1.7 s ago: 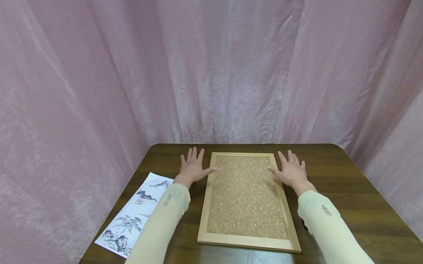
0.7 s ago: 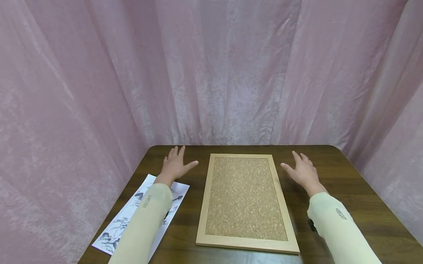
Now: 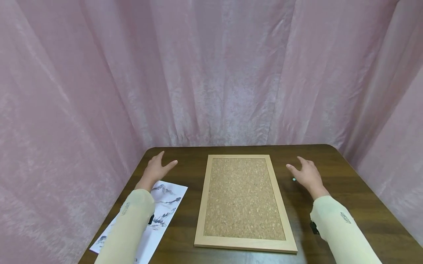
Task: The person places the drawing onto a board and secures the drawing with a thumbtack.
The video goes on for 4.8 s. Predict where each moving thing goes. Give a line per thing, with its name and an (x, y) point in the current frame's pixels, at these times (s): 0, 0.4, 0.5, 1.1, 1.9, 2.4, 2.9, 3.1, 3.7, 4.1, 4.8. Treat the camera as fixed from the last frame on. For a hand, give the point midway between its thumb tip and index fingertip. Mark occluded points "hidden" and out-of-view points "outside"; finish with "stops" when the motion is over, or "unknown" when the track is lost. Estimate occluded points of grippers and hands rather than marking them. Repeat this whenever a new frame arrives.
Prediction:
ink landscape drawing on white paper: (141, 217) (141, 217) (141, 217) (141, 217) (141, 217) (141, 217) (141, 215) (141, 215) (143, 216) (143, 215) (149, 208)
left hand: (168, 156) (157, 162) (153, 164) (142, 178) (141, 178) (142, 177) (144, 179) (144, 179) (144, 180) (145, 176) (149, 165)
right hand: (291, 160) (292, 163) (292, 165) (295, 168) (295, 172) (295, 175) (295, 176) stops

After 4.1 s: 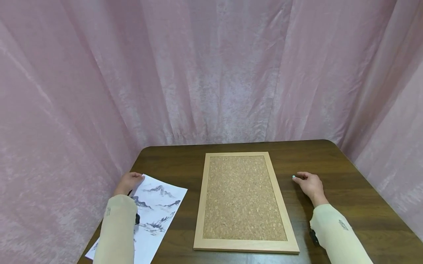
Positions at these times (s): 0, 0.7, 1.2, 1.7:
ink landscape drawing on white paper: (140, 219) (146, 212) (155, 202) (172, 186)
left hand: (141, 178) (144, 166) (150, 154) (163, 139)

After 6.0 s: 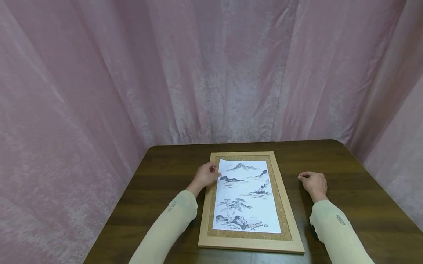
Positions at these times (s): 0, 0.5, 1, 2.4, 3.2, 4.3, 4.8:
small teal thumbtack: hidden hidden hidden hidden (300, 173) (282, 164) (273, 160)
left hand: (218, 170) (224, 178) (225, 186) unknown
right hand: (297, 176) (297, 176) (297, 176) (300, 173) (299, 171) (280, 162) (271, 160)

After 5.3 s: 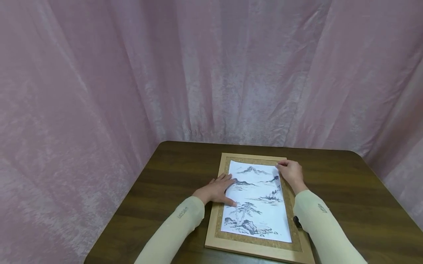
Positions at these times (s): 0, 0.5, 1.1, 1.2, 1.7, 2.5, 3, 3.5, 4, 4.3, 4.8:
small teal thumbtack: (276, 164) (269, 163) (262, 164) (261, 164) (257, 165) stops
right hand: (275, 163) (268, 163) (260, 163) (259, 163) (255, 164) stops

